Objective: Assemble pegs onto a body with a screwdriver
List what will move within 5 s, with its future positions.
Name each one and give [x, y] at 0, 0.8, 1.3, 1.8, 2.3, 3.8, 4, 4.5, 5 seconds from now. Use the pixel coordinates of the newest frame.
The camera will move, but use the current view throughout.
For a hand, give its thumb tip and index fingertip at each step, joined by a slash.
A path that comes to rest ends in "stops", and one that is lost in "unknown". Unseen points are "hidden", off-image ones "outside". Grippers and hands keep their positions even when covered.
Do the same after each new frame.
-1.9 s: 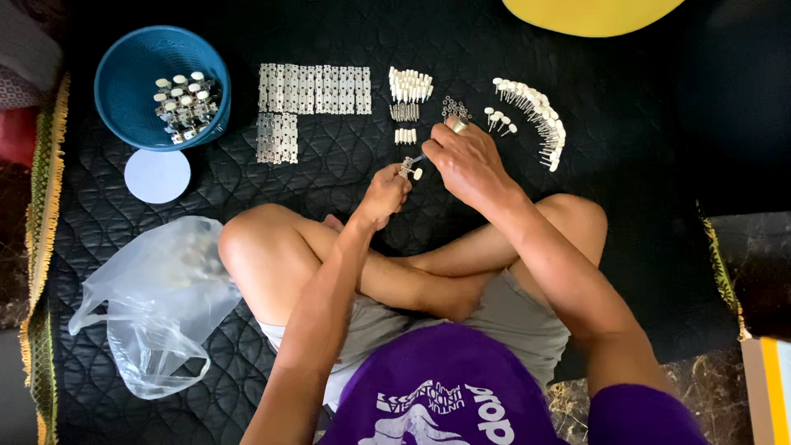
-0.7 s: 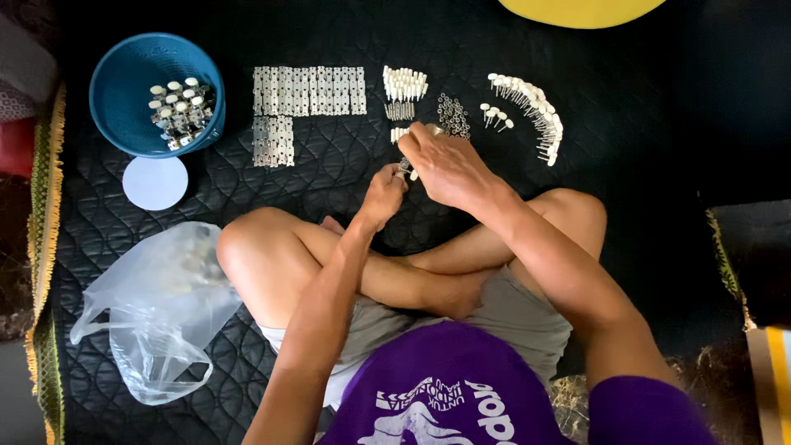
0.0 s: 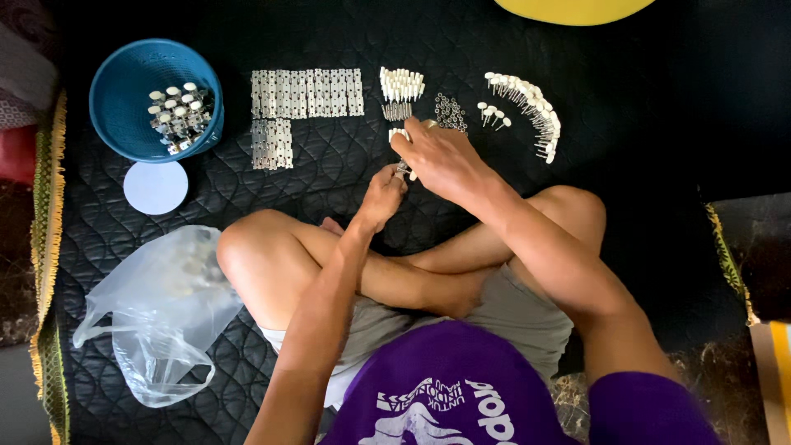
metal tuner plate with white knob: [400, 172] [398, 170] [395, 172] [392, 173] [394, 166] [380, 152] [373, 152] [373, 151] [365, 151]
left hand: [397, 177]/[406, 172] [395, 177]/[403, 172] [392, 180]/[402, 177] [392, 177]/[401, 175] [392, 175]/[400, 172] [378, 160]/[381, 147] [373, 164]/[375, 150] [373, 159]/[374, 145] [365, 157]/[365, 143]
right hand: [415, 149]/[411, 150] [414, 161]/[408, 146] [411, 165]/[400, 148] [405, 160]/[398, 141] [408, 153]/[406, 145] [389, 144]/[405, 148] [391, 156]/[395, 141] [386, 159]/[388, 146] [389, 153]/[388, 154]

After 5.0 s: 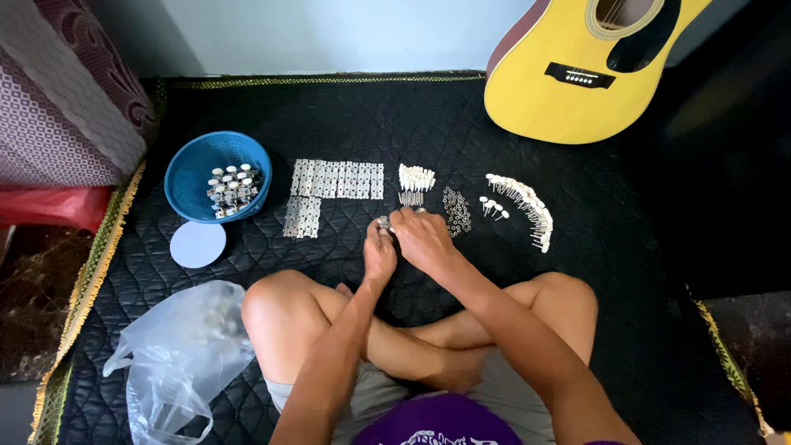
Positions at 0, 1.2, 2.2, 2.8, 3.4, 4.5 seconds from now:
metal tuner plate with white knob: [382, 227] [389, 242] [404, 245] [396, 231] [406, 237] [402, 240]
tuning peg with white oval knob: [503, 215] [503, 215] [507, 209] [504, 225] [423, 237] [417, 240]
left hand: [381, 232]/[382, 221] [387, 228]/[396, 229] [409, 247]/[401, 221] [396, 233]/[402, 229] [407, 252]/[414, 235] [397, 240]/[408, 239]
right hand: [403, 228]/[401, 229] [436, 280]/[430, 269] [496, 216]/[511, 206] [500, 226]/[508, 227] [420, 243]/[417, 236] [411, 246]/[407, 241]

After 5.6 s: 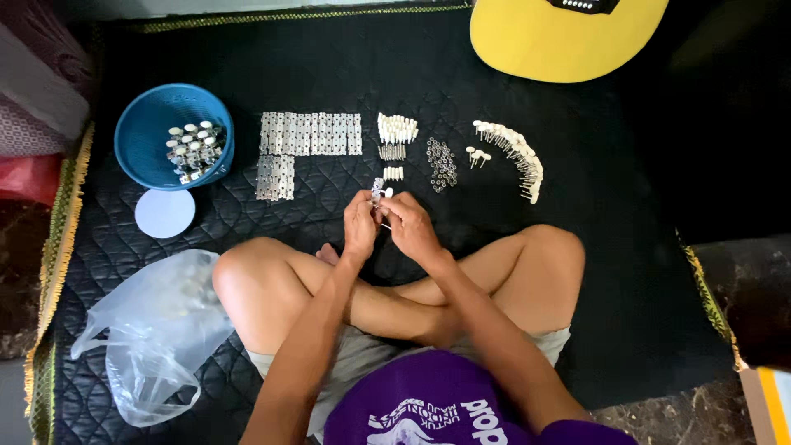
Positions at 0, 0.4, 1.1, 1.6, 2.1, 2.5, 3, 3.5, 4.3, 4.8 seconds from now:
right hand: [385, 210]/[377, 205] [392, 202]/[379, 196] [381, 202]/[372, 198] [377, 206]/[366, 203] [382, 203]/[382, 202] [387, 206]/[385, 216] [387, 204]/[385, 219] [385, 212]/[383, 200] [390, 206]/[388, 214] [411, 184]/[407, 173]

